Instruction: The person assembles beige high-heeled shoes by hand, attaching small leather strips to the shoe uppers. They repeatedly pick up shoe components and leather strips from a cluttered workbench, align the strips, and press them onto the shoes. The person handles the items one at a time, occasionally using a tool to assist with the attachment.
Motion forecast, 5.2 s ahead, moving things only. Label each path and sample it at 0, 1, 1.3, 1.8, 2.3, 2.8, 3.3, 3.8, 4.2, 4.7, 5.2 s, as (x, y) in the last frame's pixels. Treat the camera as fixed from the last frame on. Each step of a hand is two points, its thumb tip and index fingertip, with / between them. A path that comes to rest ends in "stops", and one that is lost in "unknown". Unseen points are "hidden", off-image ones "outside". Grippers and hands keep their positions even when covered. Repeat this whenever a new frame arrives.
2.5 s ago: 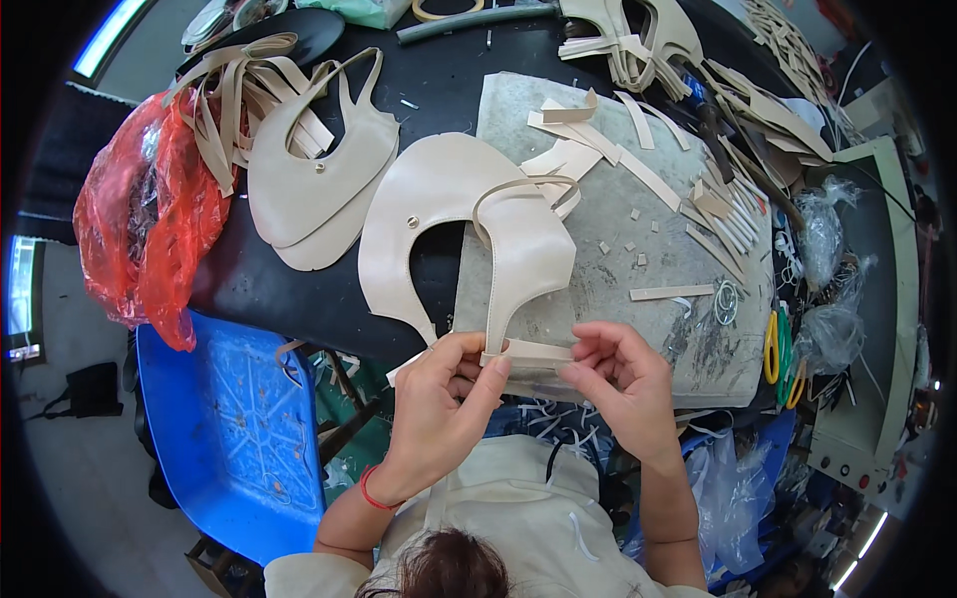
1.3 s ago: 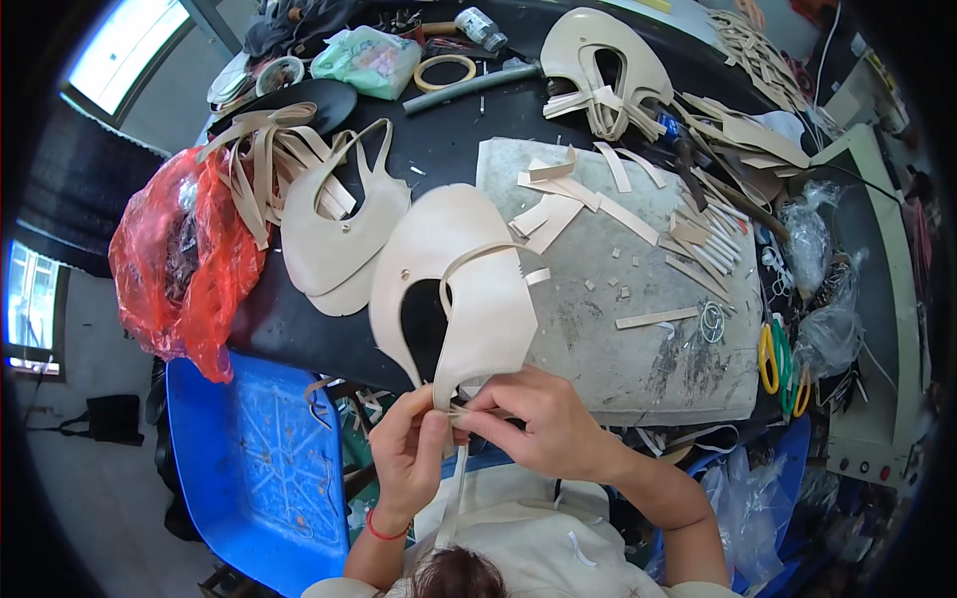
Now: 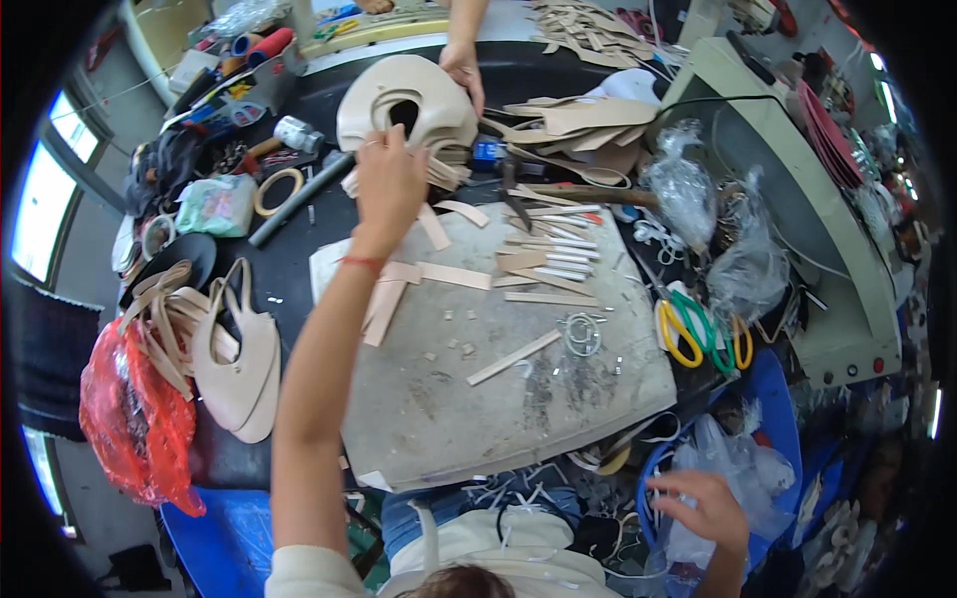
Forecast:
beige shoe upper with stud: (233, 377) (233, 377) (233, 377) (233, 377) (233, 377) (233, 377) (233, 377) (233, 377) (215, 379) (229, 407) (307, 467)
narrow beige leather strip: hidden hidden (426, 430) (415, 464) (381, 440) (416, 444) (418, 442) (396, 436) (419, 415) (438, 432) (383, 447)
left hand: (415, 156)/(399, 143) (446, 453)/(449, 429) (439, 433)/(452, 426) (437, 465)/(438, 459) (368, 442)/(379, 431) (403, 447)/(412, 434) (414, 448)/(419, 430) (388, 442)/(399, 425) (266, 345)/(253, 330) (211, 369)/(203, 350) (390, 467)/(386, 434)
right hand: (655, 500)/(654, 483) (553, 323)/(552, 312) (477, 437)/(466, 424) (455, 464)/(452, 458) (579, 438)/(561, 414) (573, 375)/(561, 361) (475, 458)/(470, 436) (479, 453)/(489, 409) (446, 428)/(432, 412) (475, 436)/(462, 428) (415, 452)/(408, 439)

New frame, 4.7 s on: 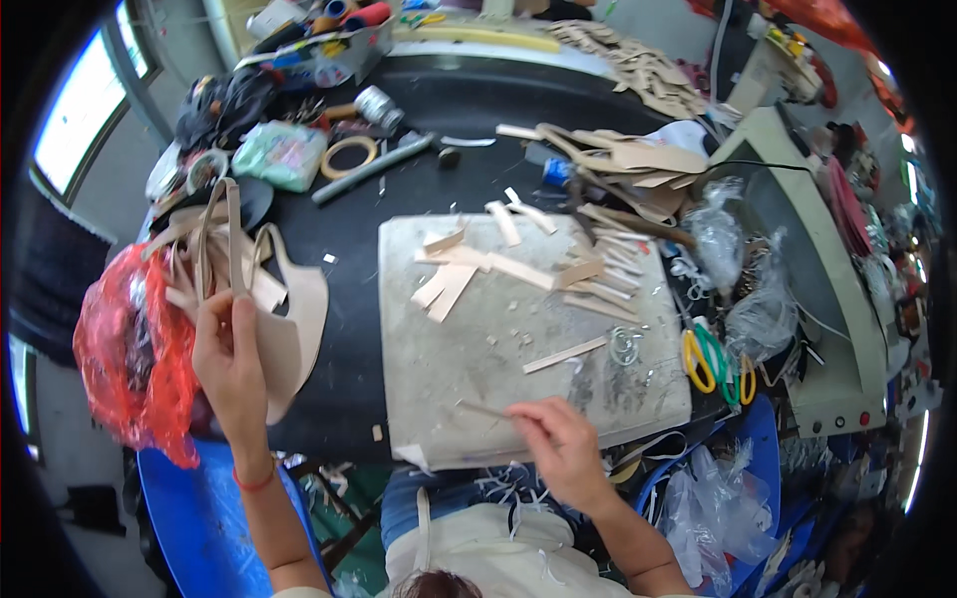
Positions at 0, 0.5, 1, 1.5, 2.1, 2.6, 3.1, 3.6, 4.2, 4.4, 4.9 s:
beige shoe upper with stud: (272, 351) (358, 426) (355, 432) (366, 441) (376, 448) (336, 447) (337, 450) (357, 472) (340, 444) (341, 447) (328, 436)
narrow beige leather strip: (490, 411) (446, 414) (450, 426) (485, 440) (491, 436) (441, 436) (418, 445) (350, 431) (456, 420) (452, 419) (394, 435)
bunch of wide leather strips: (444, 289) (444, 289) (444, 289) (444, 289) (444, 289) (444, 289) (425, 279) (430, 395) (440, 397) stops
left hand: (262, 307)/(256, 286) (446, 436)/(444, 404) (438, 430)/(439, 407) (447, 443)/(455, 425) (454, 443)/(461, 428) (403, 448)/(402, 436) (383, 454)/(385, 445) (320, 443)/(326, 434) (426, 431)/(424, 415) (429, 422)/(417, 399) (370, 443)/(351, 421)
right hand: (525, 419)/(515, 410) (475, 424)/(469, 410) (468, 435)/(466, 426) (479, 448)/(495, 422) (490, 440)/(507, 417) (478, 329)/(468, 298) (446, 291)/(443, 275) (443, 416)/(434, 385) (483, 424)/(481, 409) (480, 416)/(484, 404) (580, 369)/(583, 359)

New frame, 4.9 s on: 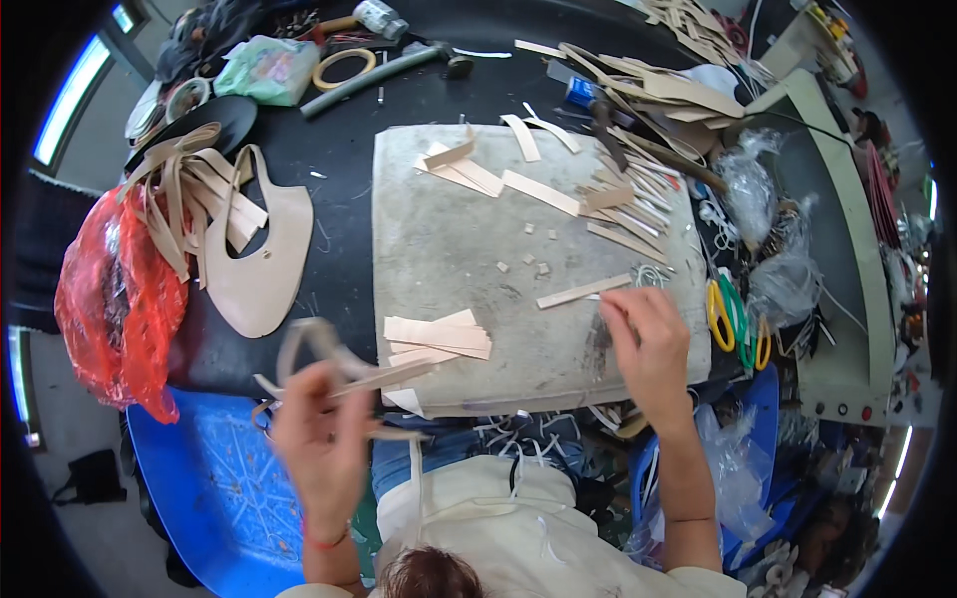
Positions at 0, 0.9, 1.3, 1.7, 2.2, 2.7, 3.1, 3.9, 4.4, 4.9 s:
beige shoe upper with stud: (307, 381) (251, 341) stops
narrow beige leather strip: (383, 378) (322, 282) stops
narrow beige leather strip: (585, 290) (474, 351) (459, 398) (468, 367) (473, 392) (419, 362) (439, 369) (469, 366) (466, 375) (482, 314)
left hand: (354, 390)/(331, 364) (489, 369)/(494, 356) (478, 386)/(473, 349) (486, 392)/(495, 376) (485, 399)/(488, 395) (416, 365)/(431, 357) (439, 374)/(455, 362) (466, 373)/(484, 364) (465, 380)/(485, 376) (345, 294)/(339, 272)
right hand: (603, 312)/(608, 300) (526, 366)/(520, 350) (522, 385)/(506, 366) (518, 390)/(511, 369) (524, 384)/(521, 375) (679, 357)/(678, 339) (679, 301)/(678, 279) (536, 395)/(531, 366) (523, 391)/(531, 369) (519, 351)/(498, 327)

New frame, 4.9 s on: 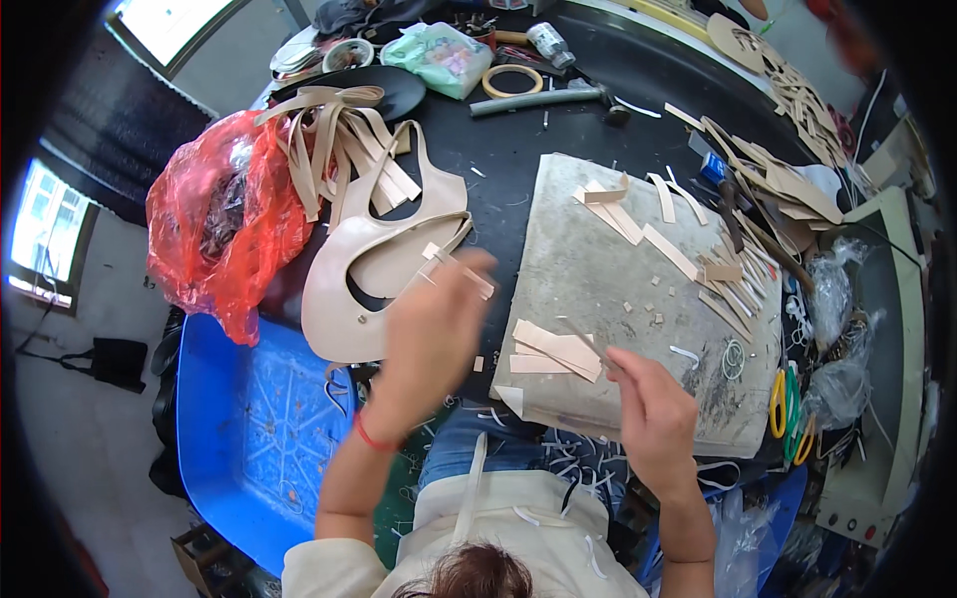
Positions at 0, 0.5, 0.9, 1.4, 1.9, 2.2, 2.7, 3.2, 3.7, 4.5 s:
beige shoe upper with stud: (356, 299) (351, 207) (492, 241) (501, 251) (511, 256) (508, 258) (511, 258) (556, 211) (553, 213) (564, 240)
narrow beige leather strip: (456, 269) (446, 310) (438, 343) (428, 384) (436, 384) (438, 385) (440, 385) (459, 328) (462, 327) (473, 347)
narrow beige leather strip: (586, 342) (593, 342) (553, 351) (494, 384) (532, 405) (540, 398) (539, 397) (566, 360) (564, 356) (548, 396)
left hand: (483, 290)/(481, 269) (336, 269)/(338, 215) (486, 379)/(481, 340) (497, 394)/(500, 356) (500, 395)/(517, 384) (501, 395)/(513, 382) (504, 395)/(516, 392) (543, 349)/(541, 330) (545, 344)/(539, 326) (515, 390)/(511, 365)
right hand: (621, 381)/(612, 355) (622, 372)/(612, 356) (591, 379)/(580, 359) (527, 392)/(520, 381) (524, 402)/(529, 382) (538, 406)/(556, 389) (540, 402)/(553, 373) (607, 363)/(615, 345) (598, 363)/(616, 340) (546, 400)/(546, 387)

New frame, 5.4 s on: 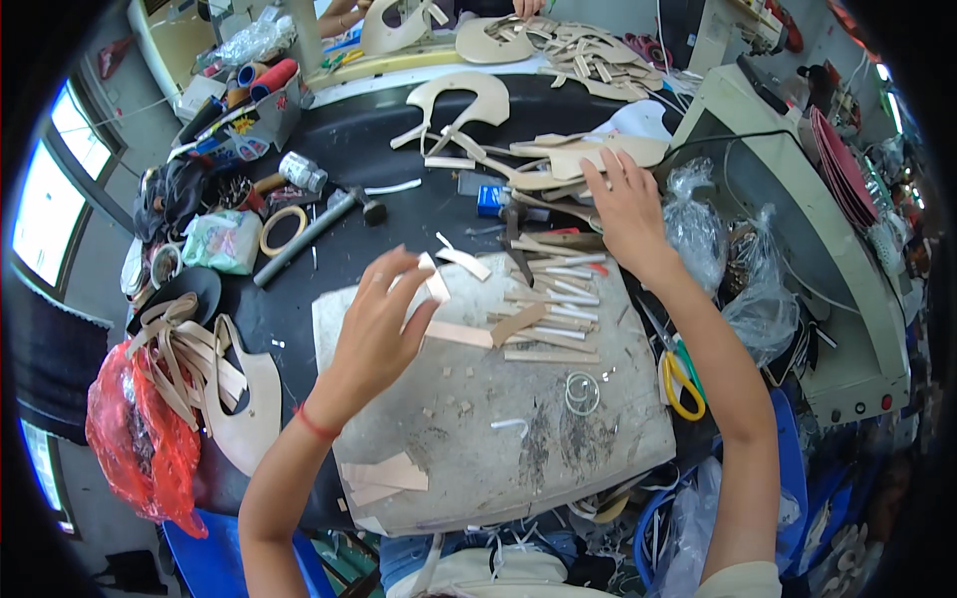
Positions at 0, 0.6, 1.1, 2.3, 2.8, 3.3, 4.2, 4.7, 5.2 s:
stack of beige shoe uppers: (595, 158) (592, 50) (258, 362) (256, 424) (249, 454) stops
beige slingback shoe upper: (576, 206) (576, 206) (576, 206) (585, 181) (597, 179) (371, 99) (254, 452) (258, 485) (258, 485)
left hand: (434, 304)/(431, 271) (448, 348)/(444, 304) (395, 472)/(260, 363) (220, 435)/(178, 422) (291, 442)/(256, 411) (358, 453)/(308, 419) (298, 489)/(264, 459) (408, 485)/(407, 463) (488, 483)/(479, 447)
right hand: (607, 203)/(595, 169) (638, 102)/(641, 80) (344, 446)/(325, 364) (576, 212)/(579, 203) (589, 202)/(586, 189) (469, 124)/(456, 100) (560, 296)/(557, 281) (615, 363)/(609, 347) (563, 491)/(554, 485)

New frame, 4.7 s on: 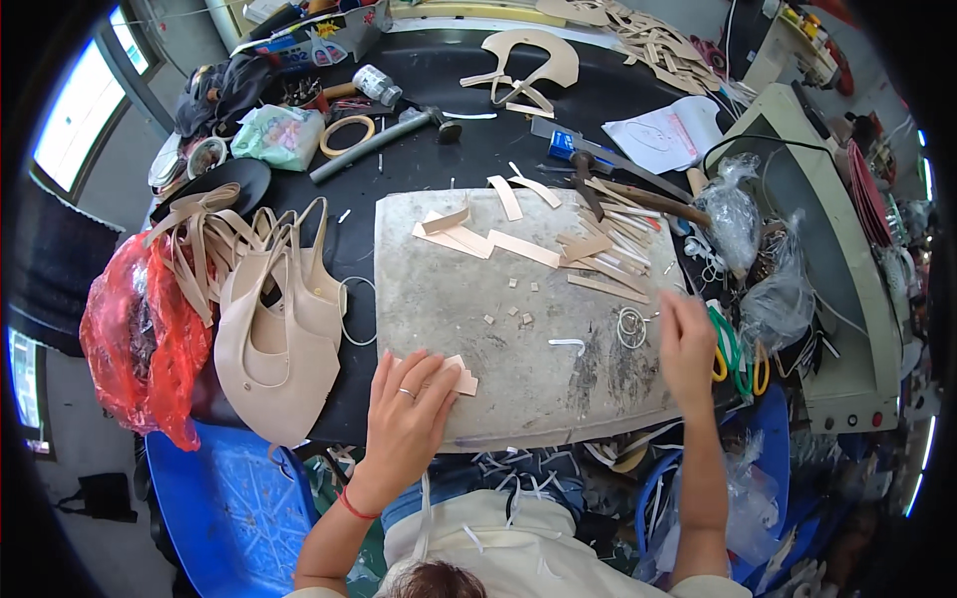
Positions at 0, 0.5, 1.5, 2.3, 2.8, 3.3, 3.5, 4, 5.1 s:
left hand: (446, 399)/(455, 372) (529, 406)/(531, 363) (501, 426)/(505, 419) (475, 418)/(484, 407) (477, 419)/(484, 403) (482, 419)/(493, 406) (479, 423)/(491, 412) (484, 421)/(495, 411) (473, 414)/(482, 399)
right hand: (660, 306)/(656, 291) (600, 423)/(593, 416) (521, 423)/(520, 413) (557, 417)/(547, 417) (654, 340)/(652, 322) (654, 336)/(649, 316) (650, 332)/(645, 315) (669, 345)/(662, 325) (607, 455)/(600, 439)

